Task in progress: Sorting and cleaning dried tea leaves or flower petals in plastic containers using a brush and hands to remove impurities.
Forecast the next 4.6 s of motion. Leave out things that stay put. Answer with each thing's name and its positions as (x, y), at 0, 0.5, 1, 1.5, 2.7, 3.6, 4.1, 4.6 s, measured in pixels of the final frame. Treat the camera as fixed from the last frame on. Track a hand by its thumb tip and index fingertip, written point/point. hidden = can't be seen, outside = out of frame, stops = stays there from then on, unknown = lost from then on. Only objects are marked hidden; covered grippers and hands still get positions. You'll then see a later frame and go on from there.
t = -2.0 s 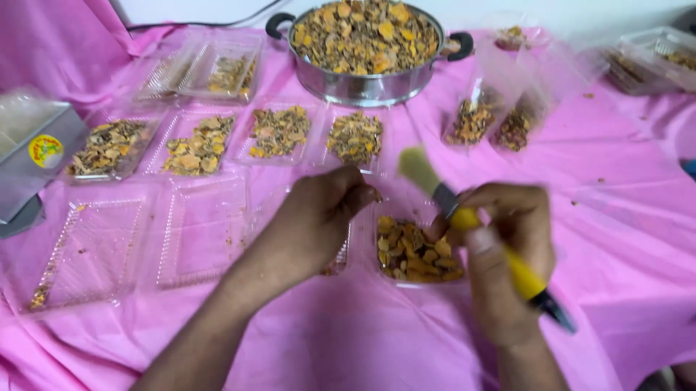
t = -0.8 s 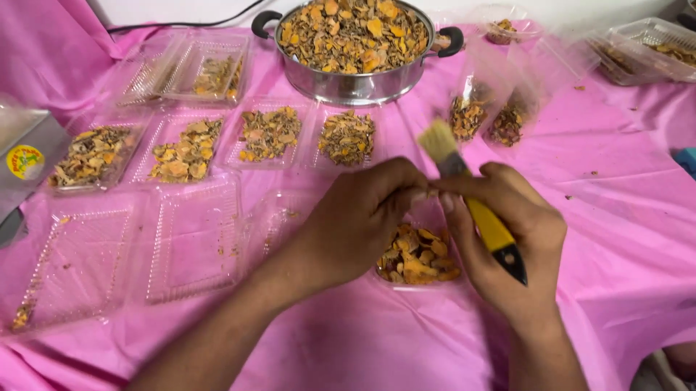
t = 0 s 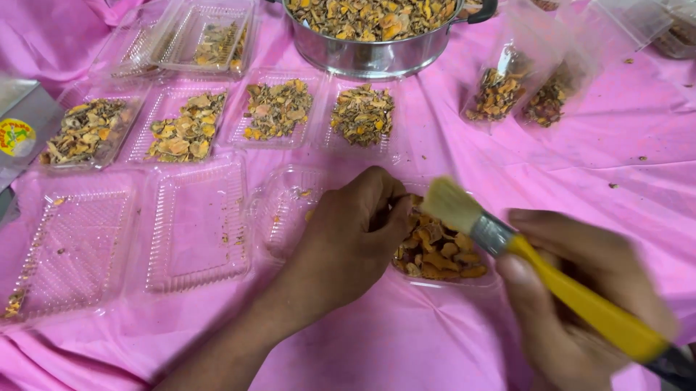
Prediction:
yellow-handled brush: (549, 277) (510, 274) (564, 255) (550, 277) (516, 248) (533, 236) (472, 231) (508, 231)
small orange dried slice: (415, 202) (407, 193) (416, 192) (425, 192) (460, 230) hidden hidden (341, 204)
left hand: (406, 206)/(389, 222) (394, 201)/(388, 207) (289, 239)/(307, 231) (407, 187)/(420, 200) (441, 236)/(450, 232) (330, 208)/(325, 223) (365, 207)/(358, 223) (426, 236)/(427, 241)
right hand: (482, 250)/(494, 231) (484, 252)/(477, 235) (518, 226)/(517, 206) (525, 254)/(539, 220) (460, 240)/(465, 225) (517, 215)/(479, 216) (436, 246)/(428, 222) (454, 229)/(454, 211)

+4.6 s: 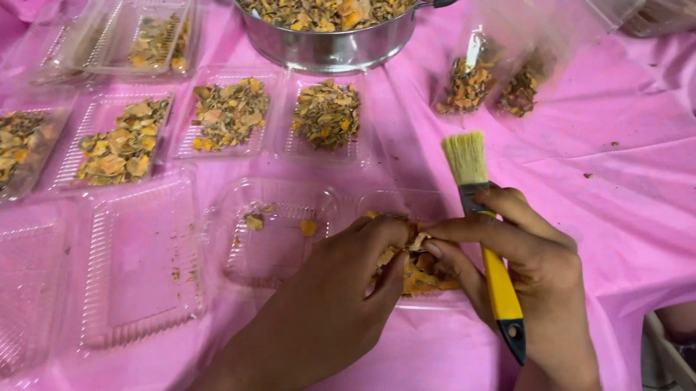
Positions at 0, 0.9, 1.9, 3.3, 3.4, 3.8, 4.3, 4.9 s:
yellow-handled brush: (489, 248) (459, 297) (484, 283) (471, 312) (502, 304) (517, 279) (445, 262) (519, 280)
small brownish dried slice: (419, 240) (377, 215) (417, 251) (379, 212) (380, 215) (335, 222) (289, 230) (289, 230)
left hand: (401, 260)/(403, 265) (363, 232)/(351, 251) (394, 251)/(395, 258) (369, 223)/(367, 241) (365, 222)/(365, 236) (317, 211)/(310, 229) (354, 243)/(341, 263) (411, 265)/(421, 271)
right hand: (432, 247)/(430, 228) (442, 296)/(427, 276) (432, 259)/(420, 245) (440, 282)/(435, 272) (456, 286)/(455, 269) (465, 247)/(447, 238) (405, 284)/(392, 270) (424, 263)/(432, 262)

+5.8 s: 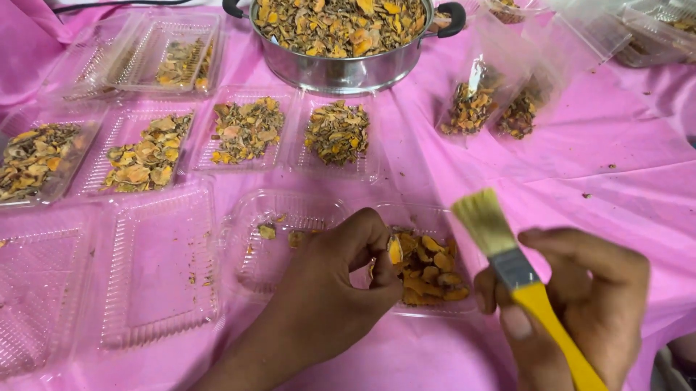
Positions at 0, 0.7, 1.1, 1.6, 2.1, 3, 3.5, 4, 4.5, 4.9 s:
yellow-handled brush: (533, 301) (454, 315) (464, 321) (475, 283) (488, 293) (523, 295) (458, 274) (482, 277) (509, 271) (488, 282)
yellow-orange dried slice: (395, 251) hidden hidden (413, 279) (423, 272) (345, 230) (327, 230) (311, 230) stops
large jagged orange dried slice: hidden hidden hidden hidden hidden hidden hidden hidden (417, 244) (402, 245)
left hand: (385, 285)/(374, 276) (385, 279)/(376, 271) (383, 276)/(372, 272) (399, 283)/(391, 290) (417, 298)/(413, 302) (344, 251)/(332, 257) (324, 236)/(325, 256) (382, 255)/(368, 273) (402, 261)/(408, 273) (393, 287)/(373, 282)
right hand: (506, 296)/(522, 249) (458, 326)/(461, 278) (455, 309)/(443, 278) (420, 278)/(420, 259) (429, 286)/(430, 280) (473, 280)/(453, 264) (412, 309)/(414, 290) (433, 281)/(441, 296) (436, 264)/(434, 259) (444, 268)/(419, 252)

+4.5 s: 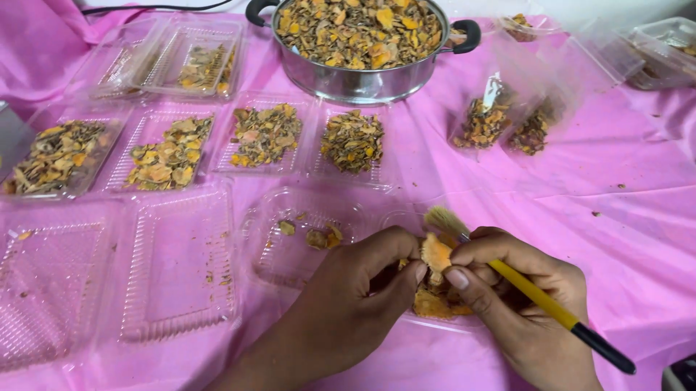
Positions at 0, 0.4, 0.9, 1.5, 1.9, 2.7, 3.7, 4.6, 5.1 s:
yellow-handled brush: (524, 286) (505, 296) (503, 336) (466, 326) (488, 326) (490, 298) (521, 324) (478, 334) (491, 325)
large jagged orange dried slice: (435, 255) (421, 256) (410, 246) (404, 227) (406, 231) (428, 277) (419, 257) (408, 246) (432, 296)
left hand: (421, 271)/(425, 283) (410, 296)/(392, 291) (398, 273)/(389, 279) (389, 257)/(371, 270) (389, 272)/(374, 277) (412, 277)/(402, 293) (402, 277)/(394, 283) (394, 263)/(391, 274) (423, 289)/(414, 302)
right hand: (452, 275)/(450, 271) (463, 281)/(437, 263) (498, 320)/(470, 286) (488, 343)/(476, 296) (491, 311)/(474, 287) (446, 289)/(451, 268) (484, 315)/(475, 289) (458, 320)/(452, 297) (457, 304)/(456, 281)

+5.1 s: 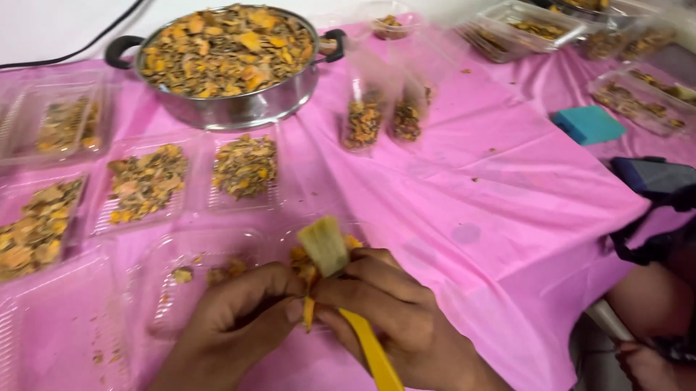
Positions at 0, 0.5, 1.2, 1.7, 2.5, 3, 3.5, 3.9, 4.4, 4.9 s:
yellow-handled brush: (357, 323) (374, 314) (368, 320) (392, 321) (435, 319) (380, 267) (384, 274) (369, 277) (390, 261) (394, 295)
large jagged orange dried slice: (309, 310) (331, 292) (327, 286) (290, 246) (245, 230) (236, 245) (228, 259) (223, 270) stops
round orange dried slice: hidden hidden hidden hidden hidden hidden hidden hidden (317, 271) (297, 271)
left hand: (305, 304)/(301, 318) (297, 291)/(305, 279) (306, 325)/(298, 324) (276, 273)/(273, 287) (245, 266)/(231, 287) (237, 271)/(230, 287) (268, 274)/(262, 295) (289, 286)/(275, 303) (298, 285)/(303, 293) (290, 286)/(257, 304)
right hand: (324, 312)/(318, 290) (334, 306)/(326, 289) (317, 305)/(311, 283) (340, 304)/(346, 263) (362, 292)/(354, 275) (365, 278)/(334, 287) (381, 276)/(337, 280) (352, 289)/(354, 299) (320, 272)/(319, 267) (343, 275)/(339, 242)

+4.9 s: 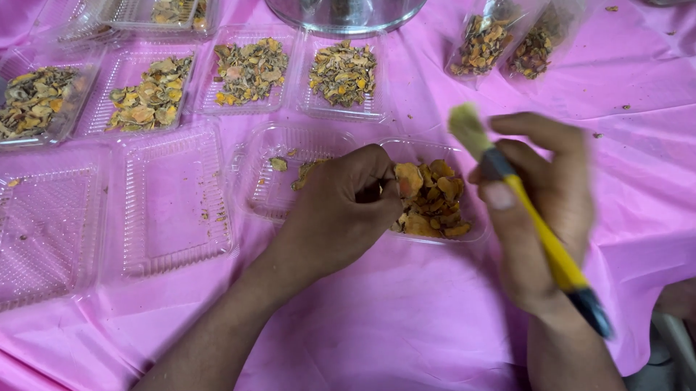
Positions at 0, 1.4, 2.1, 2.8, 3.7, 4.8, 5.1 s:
yellow-handled brush: (531, 217) (521, 285) (513, 286) (511, 311) (504, 224) (483, 288) (462, 284)
round orange dried slice: (407, 179) (411, 177) (405, 173) (406, 179) (426, 192) (404, 170) (402, 162)
left hand: (393, 195)/(364, 201) (390, 207)/(381, 203) (383, 199)/(383, 197) (386, 192)/(382, 199) (400, 212)/(406, 208) (394, 183)/(398, 190) (393, 177)/(395, 187)
right hand: (476, 185)/(472, 153) (470, 238)/(455, 226) (471, 235)/(460, 227) (436, 291)/(443, 232) (451, 196)/(450, 181) (451, 243)/(439, 217) (443, 246)/(441, 216)

